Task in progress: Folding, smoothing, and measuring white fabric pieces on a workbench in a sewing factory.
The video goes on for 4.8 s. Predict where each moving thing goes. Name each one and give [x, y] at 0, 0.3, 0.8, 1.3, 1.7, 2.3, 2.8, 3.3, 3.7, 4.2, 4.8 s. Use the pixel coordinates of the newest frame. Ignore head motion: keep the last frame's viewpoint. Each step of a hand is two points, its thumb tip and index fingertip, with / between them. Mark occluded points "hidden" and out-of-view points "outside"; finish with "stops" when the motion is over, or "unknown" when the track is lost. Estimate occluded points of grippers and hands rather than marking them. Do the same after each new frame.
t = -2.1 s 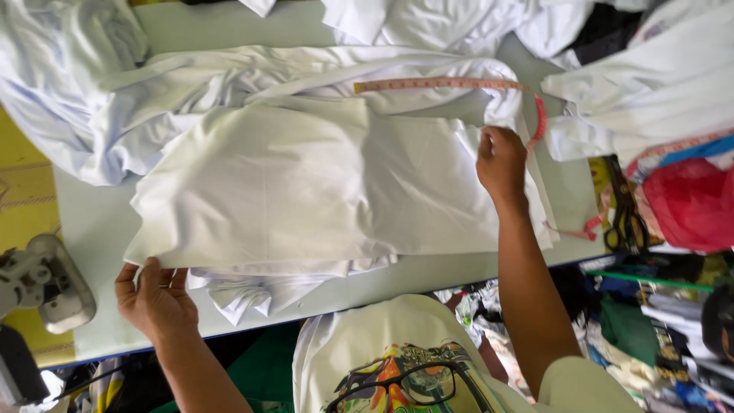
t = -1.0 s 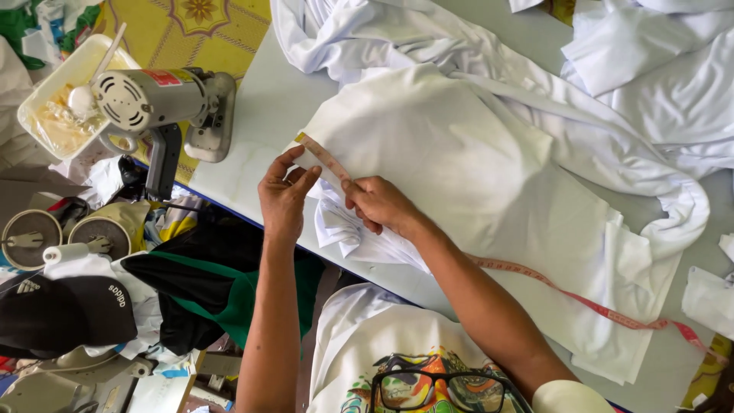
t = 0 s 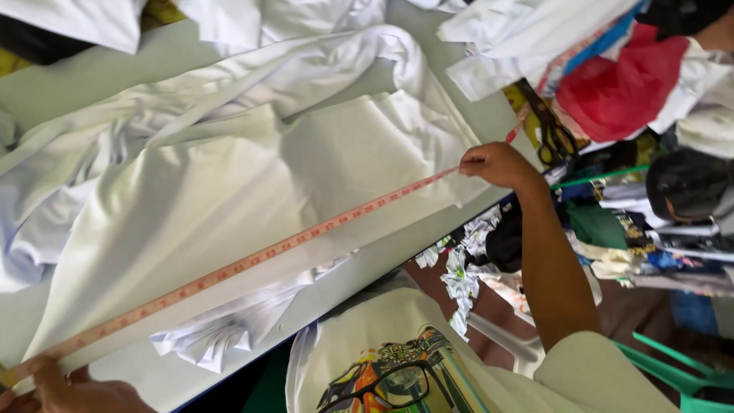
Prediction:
pink measuring tape: [315, 231] [337, 226] [341, 236] [530, 108] stops
white fabric piece: [258, 206] [258, 206] [258, 206] [275, 213] [284, 209] [188, 226] [164, 237] [83, 233] [198, 233] [188, 231] [189, 243]
left hand: [44, 362]/[18, 374] [62, 344]/[46, 342] [50, 370]/[35, 369] [77, 374]/[59, 381] [162, 305]/[141, 297] [39, 369]/[67, 322] [33, 330]/[23, 334] outside [126, 348]/[104, 343] [271, 314]/[270, 306] [277, 315]/[280, 306]
right hand: [460, 172]/[461, 172] [481, 166]/[481, 163] [472, 173]/[475, 174] [483, 173]/[494, 169] [475, 179]/[478, 186] [185, 302]/[170, 284] [287, 212]/[292, 212] [254, 191]/[269, 143] [294, 253]/[311, 230] [275, 207]/[288, 187] [257, 172]/[261, 156]

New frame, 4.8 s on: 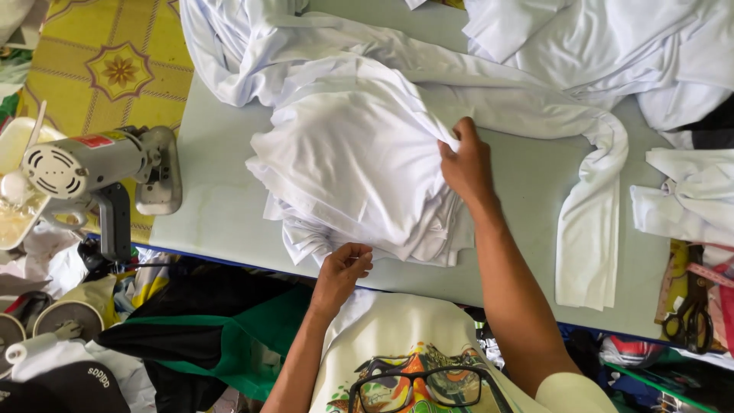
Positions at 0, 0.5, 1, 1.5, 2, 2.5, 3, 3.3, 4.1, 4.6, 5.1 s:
white fabric piece: [356, 155] [405, 182] [435, 190] [323, 120] [368, 158] hidden hidden hidden hidden hidden hidden
stack of cut white fabric pieces: [350, 218] [350, 218] [350, 218] [350, 218] [370, 197] [421, 202] [382, 194] [384, 198] [374, 186] [371, 185] [385, 196]
left hand: [369, 257]/[371, 252] [379, 255]/[378, 250] [379, 221]/[410, 236] [321, 162]/[301, 136] [285, 174]/[267, 166] [380, 219]/[333, 194] [363, 206]/[327, 182] [385, 203]/[331, 185] [363, 201]/[324, 179] [388, 220]/[330, 179] [369, 207]/[326, 193]
right hand: [442, 144]/[454, 136] [521, 196]/[536, 190] [499, 187]/[505, 138] [479, 95]/[486, 55] [427, 186]/[462, 182] [475, 209]/[512, 188] [350, 264]/[337, 234] [455, 208]/[453, 198] [381, 199]/[383, 193] [368, 197]/[354, 201] [439, 193]/[430, 185]

